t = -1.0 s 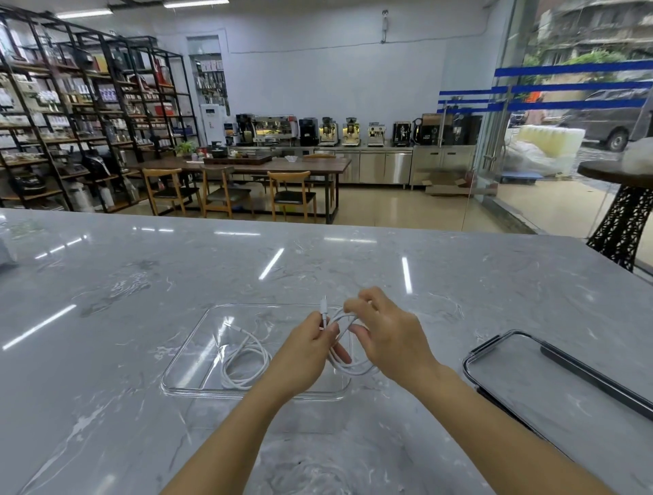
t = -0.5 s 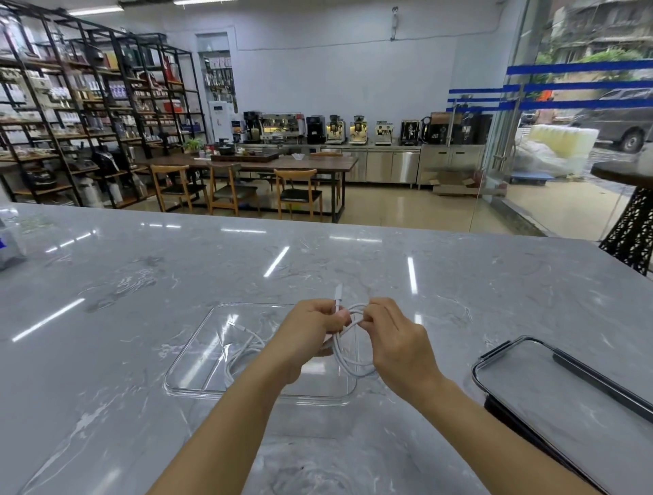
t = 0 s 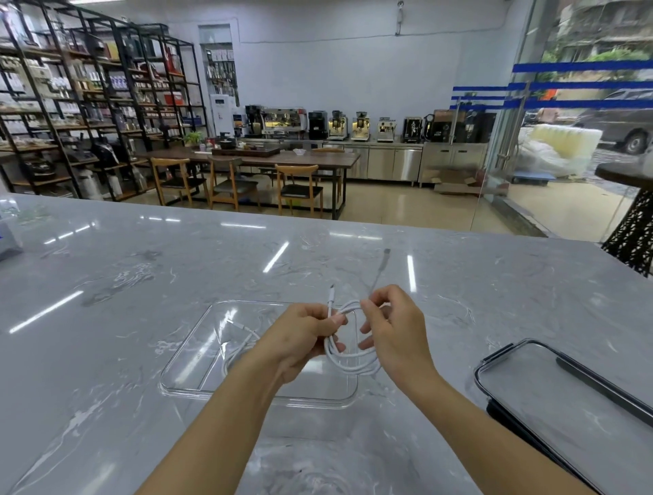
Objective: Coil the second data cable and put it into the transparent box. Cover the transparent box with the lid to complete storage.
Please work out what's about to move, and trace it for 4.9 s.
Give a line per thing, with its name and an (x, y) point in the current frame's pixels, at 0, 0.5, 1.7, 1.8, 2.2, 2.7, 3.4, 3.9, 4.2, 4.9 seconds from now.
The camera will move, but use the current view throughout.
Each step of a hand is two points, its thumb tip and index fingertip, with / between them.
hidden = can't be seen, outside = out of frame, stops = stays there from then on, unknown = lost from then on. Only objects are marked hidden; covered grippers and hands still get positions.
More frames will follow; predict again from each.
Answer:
white coiled data cable: (352, 339) (339, 336) (307, 376) (305, 375) (305, 371) stops
clear lid with black latches: (580, 414) (580, 414) (580, 414) (580, 414) (580, 414) (591, 444) (590, 322) (474, 303) (375, 293) (275, 339)
left hand: (343, 320)/(347, 327) (322, 332)/(319, 307) (300, 356)/(296, 345) (301, 352)/(297, 339) (454, 261)/(426, 241) (532, 362)/(491, 341) (477, 244)/(476, 264) (394, 286)/(401, 267) (307, 281)/(311, 245) (198, 314)/(190, 325)
right hand: (365, 297)/(367, 306) (339, 311)/(345, 302) (319, 355)/(323, 352) (308, 348)/(317, 334) (448, 285)/(456, 247) outside outside (616, 315)/(611, 330) (476, 323)/(472, 303) (355, 345)/(356, 334)

